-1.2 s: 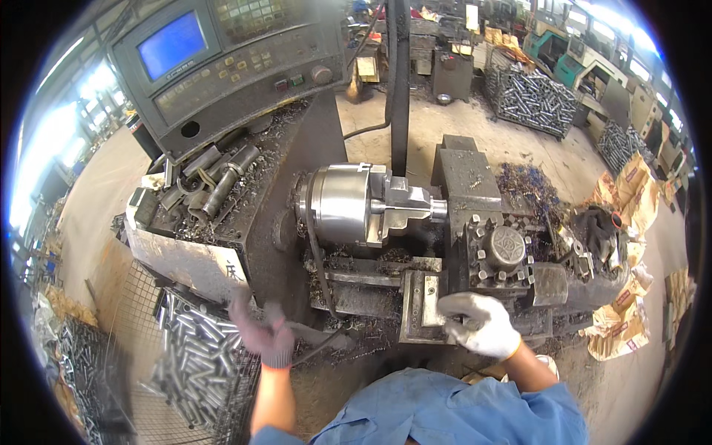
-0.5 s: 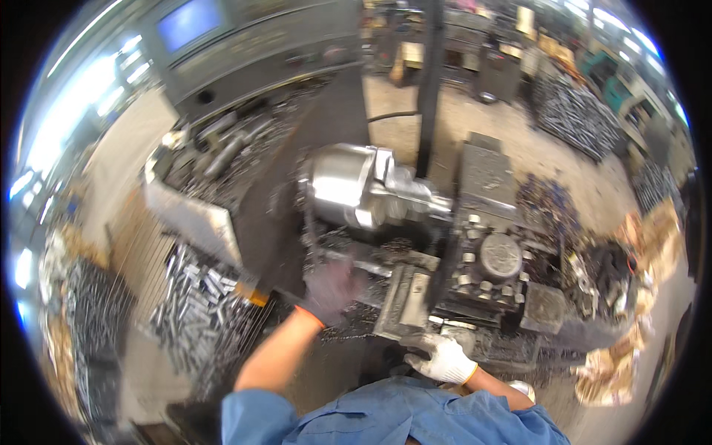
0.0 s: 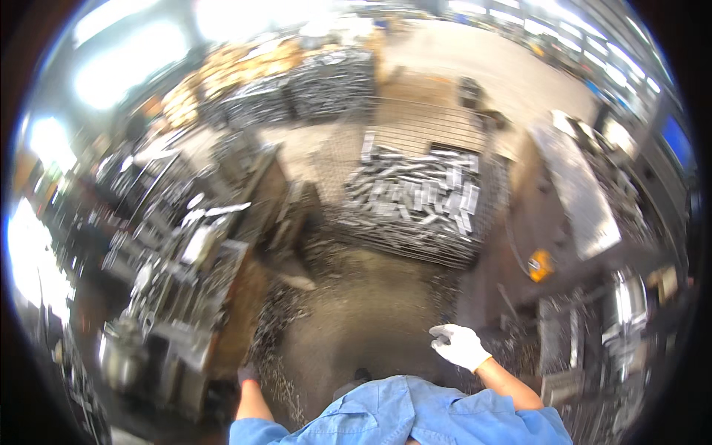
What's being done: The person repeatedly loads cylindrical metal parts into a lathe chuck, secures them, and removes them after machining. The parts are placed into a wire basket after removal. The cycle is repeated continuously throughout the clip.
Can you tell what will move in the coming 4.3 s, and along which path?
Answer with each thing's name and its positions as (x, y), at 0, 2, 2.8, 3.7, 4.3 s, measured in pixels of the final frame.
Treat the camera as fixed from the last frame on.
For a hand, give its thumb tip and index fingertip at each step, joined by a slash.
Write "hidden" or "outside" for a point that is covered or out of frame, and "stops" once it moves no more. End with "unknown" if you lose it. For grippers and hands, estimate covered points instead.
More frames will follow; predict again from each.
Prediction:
steel tube: hidden (129, 313) (143, 318) (134, 266) (173, 356)
split metal sleeve half: hidden hidden hidden (148, 271) (193, 364)
split metal sleeve half: hidden hidden hidden (144, 264) (189, 354)
left hand: (257, 365)/(252, 363) (257, 421)/(261, 421) (117, 347)/(108, 349) (123, 347)/(109, 352) (172, 358)/(179, 356)
right hand: (434, 343)/(432, 333) (107, 291)/(97, 288) (161, 316)/(150, 315) (155, 271)/(148, 261) (186, 360)/(201, 362)

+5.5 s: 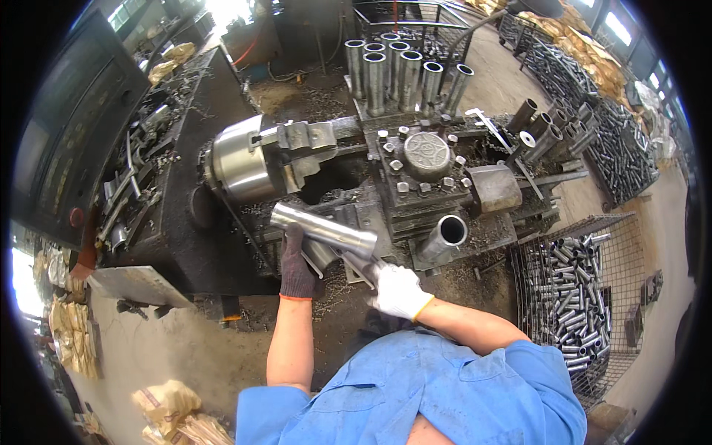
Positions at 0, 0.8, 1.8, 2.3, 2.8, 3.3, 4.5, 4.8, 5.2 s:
steel tube: (443, 239) (443, 239) (443, 239) (443, 239) (443, 239) (443, 239) outside outside outside
steel tube: (324, 230) (321, 213) (346, 143) (340, 135) (340, 135) (340, 135) hidden hidden hidden
split metal sleeve half: (317, 253) (338, 238) (349, 151) hidden hidden hidden hidden hidden hidden
split metal sleeve half: (363, 267) (348, 218) (348, 140) hidden hidden hidden hidden hidden hidden
left hand: (295, 223)/(307, 215) (336, 206)/(346, 195) (220, 336)/(233, 336) (223, 331)/(235, 331) (117, 195)/(92, 189) (237, 248)/(224, 233) outside (532, 444)/(540, 435) (547, 442)/(548, 436)
right hand: (375, 290)/(380, 275) (353, 266)/(344, 206) (371, 159)/(365, 145) (366, 126)/(355, 104) (498, 203)/(496, 188) (481, 255)/(480, 240) outside outside outside

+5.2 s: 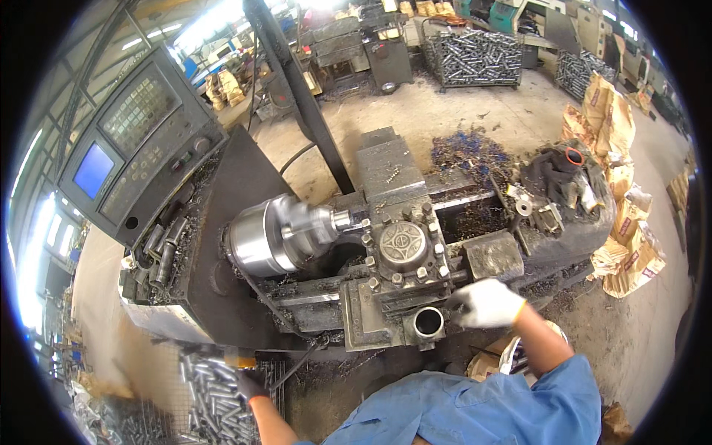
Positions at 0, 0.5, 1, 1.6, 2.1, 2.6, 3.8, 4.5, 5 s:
steel tube: (426, 326) (426, 326) (426, 326) (426, 326) (426, 326) (426, 326) (391, 350) (309, 285) (357, 216)
steel tube: (339, 219) (339, 219) (339, 219) (343, 220) (380, 174) (295, 307) hidden hidden hidden
split metal sleeve half: hidden hidden hidden hidden (393, 181) (321, 303) (352, 363) (315, 293) (364, 220)
split metal sleeve half: hidden hidden hidden hidden (400, 172) (334, 293) (367, 323) (332, 285) (364, 210)
left hand: (238, 367)/(239, 369) (307, 357)/(307, 351) (271, 263)/(253, 244) (279, 210)/(262, 195) (276, 212)/(262, 198) (329, 307)/(326, 278) (341, 331)/(366, 335) (281, 292)/(300, 266) (282, 239)/(267, 198)
right hand: (451, 319)/(448, 301) (360, 227)/(371, 215) (399, 176)/(410, 168) (369, 239)/(373, 228) (398, 198)/(401, 172) (334, 337)/(341, 297) (386, 351)/(387, 328) (307, 318)/(328, 284) (382, 220)/(376, 200)

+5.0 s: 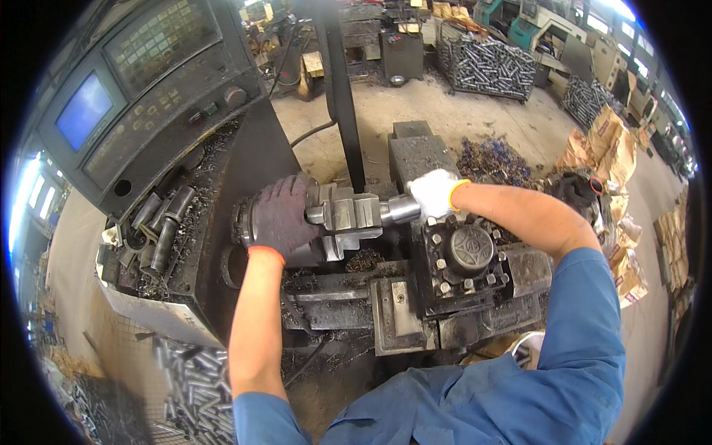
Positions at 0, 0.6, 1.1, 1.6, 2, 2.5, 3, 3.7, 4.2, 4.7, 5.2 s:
steel tube: (398, 210) (379, 210) (388, 214) (388, 214) (388, 214) hidden hidden hidden hidden hidden hidden
left hand: (316, 226)/(305, 176) (238, 375)/(250, 376) (241, 376)/(234, 372) (226, 149)/(192, 118) (323, 358)/(309, 345) outside outside outside outside outside outside
right hand: (423, 217)/(417, 196) (395, 227)/(381, 197) (446, 268)/(446, 242) (442, 348)/(437, 330) (403, 371)/(394, 363) outside outside (226, 426)/(224, 417) (192, 372)/(186, 368) (184, 373)/(181, 370) outside

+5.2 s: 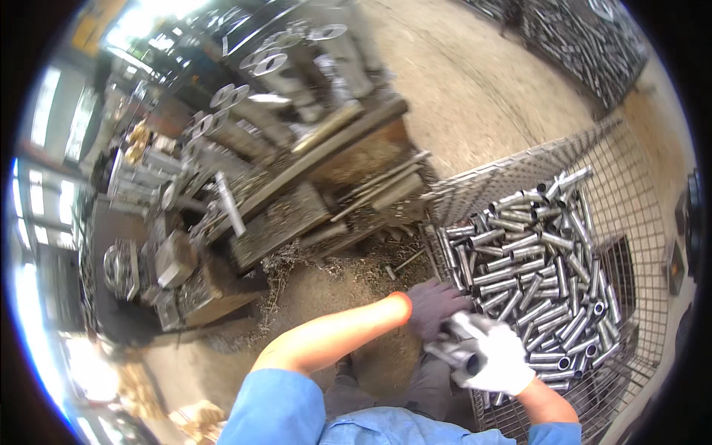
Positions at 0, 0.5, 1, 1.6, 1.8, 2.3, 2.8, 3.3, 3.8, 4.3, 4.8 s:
steel tube: hidden hidden (132, 246) (132, 246) (137, 243) (142, 240) (148, 241) (147, 240) (133, 223) (149, 331) (143, 341)
steel tube: (447, 354) (187, 393) (130, 334) (135, 305) stops
steel tube: (469, 330) (204, 370) (147, 316) stops
split metal sleeve half: hidden hidden hidden hidden hidden hidden hidden hidden (139, 221) (158, 332) (164, 337)
split metal sleeve half: hidden hidden hidden hidden hidden hidden hidden hidden (140, 212) (159, 324) (158, 321)
left hand: (438, 324)/(463, 298) (205, 393)/(200, 386) (149, 332)/(139, 321) (143, 298)/(126, 284) (127, 276)/(106, 265) (122, 261)/(115, 244) (121, 267)/(107, 257) (119, 267)/(107, 258) (118, 264)/(106, 256) (147, 319)/(153, 311) (153, 325)/(161, 315)
right hand: (459, 364)/(448, 334) (207, 376)/(200, 343) (153, 320)/(141, 300) (133, 263)/(140, 245) (143, 261)/(146, 252) (138, 247)/(143, 237) (150, 250)/(153, 238) (152, 250)/(153, 234) (139, 226)/(139, 207) (157, 341)/(172, 340) (163, 356)/(160, 334)

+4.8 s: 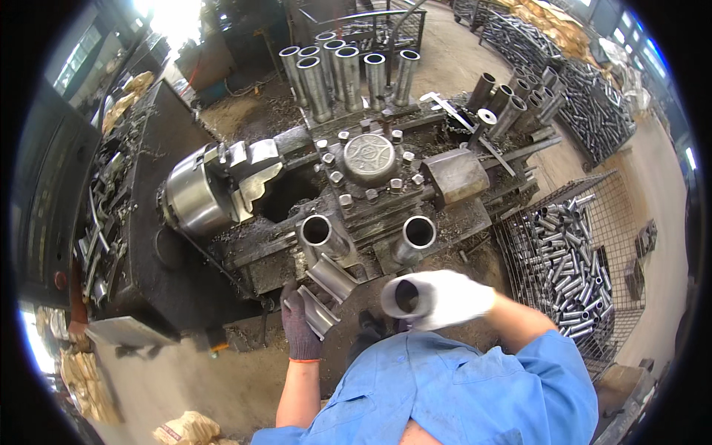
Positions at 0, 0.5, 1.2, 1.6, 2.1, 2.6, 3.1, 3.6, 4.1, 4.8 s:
steel tube: (405, 298) (464, 150) (446, 160) (446, 160) (446, 160) (446, 160) (446, 160) (446, 160) (441, 132) outside
steel tube: (327, 239) (309, 238) (263, 271) (290, 127) (303, 153) (301, 153) (291, 150) (291, 150) (291, 150) hidden
split metal sleeve half: (314, 313) (293, 298) (262, 275) (299, 131) (307, 157) (302, 158) hidden hidden hidden hidden
split metal sleeve half: (332, 278) (332, 278) (276, 262) (290, 120) (303, 148) (297, 148) hidden hidden hidden hidden
left hand: (301, 291)/(297, 278) (320, 241)/(287, 224) (223, 274)/(254, 246) (256, 281)/(256, 266) (236, 359)/(242, 354) (216, 365)/(230, 361) (170, 348)/(151, 349) (125, 264)/(100, 251) (365, 375)/(356, 371) outside
right hand: (416, 322)/(399, 287) (459, 178)/(471, 160) (292, 279)/(300, 253) (323, 120)/(309, 106) (328, 161)/(314, 145) (318, 161)/(310, 145) (390, 150)/(384, 109) (509, 202)/(510, 182) (422, 138)/(432, 107) outside

